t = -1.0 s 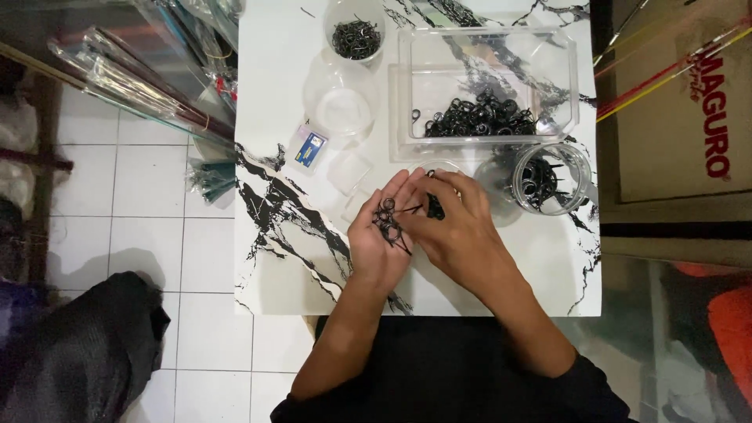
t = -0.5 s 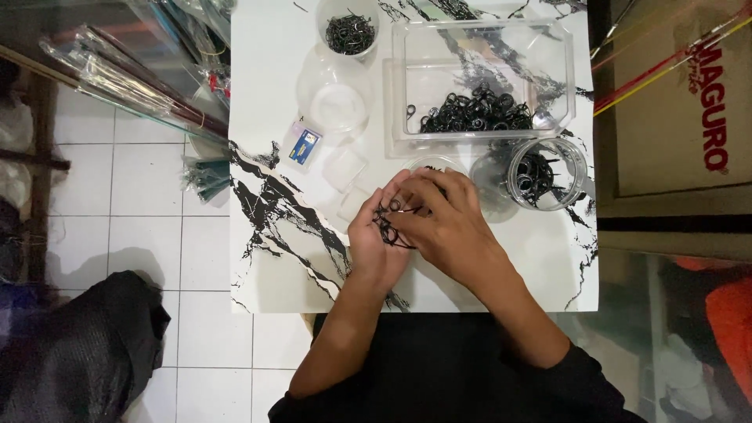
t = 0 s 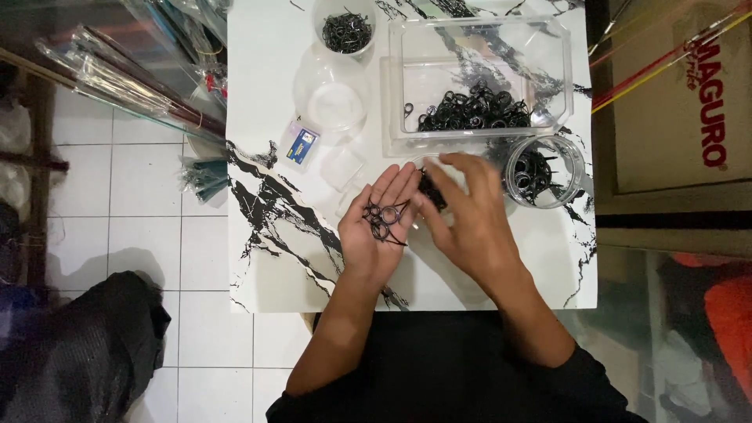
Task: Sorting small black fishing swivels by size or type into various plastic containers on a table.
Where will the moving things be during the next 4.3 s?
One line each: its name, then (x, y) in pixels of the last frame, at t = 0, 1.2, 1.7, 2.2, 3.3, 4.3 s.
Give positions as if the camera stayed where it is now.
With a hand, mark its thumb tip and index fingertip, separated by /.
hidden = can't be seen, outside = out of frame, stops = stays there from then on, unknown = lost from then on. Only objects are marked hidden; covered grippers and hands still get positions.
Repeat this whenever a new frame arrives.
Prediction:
handful of black fishing swivels: (382, 221) (422, 213) (451, 207) (456, 188) (437, 184) (382, 199)
black ring fishing swivel: (391, 214) (488, 189) hidden hidden hidden hidden
left hand: (369, 187)/(397, 165) (421, 174)/(454, 155) (454, 161)/(489, 143) (457, 148)/(496, 128) (434, 162)/(467, 133) (357, 175)/(393, 151)
right hand: (419, 197)/(426, 166) (498, 195)/(498, 186) (534, 185)/(532, 169) (496, 229)/(493, 219) (460, 211)/(470, 195) (426, 190)/(432, 177)

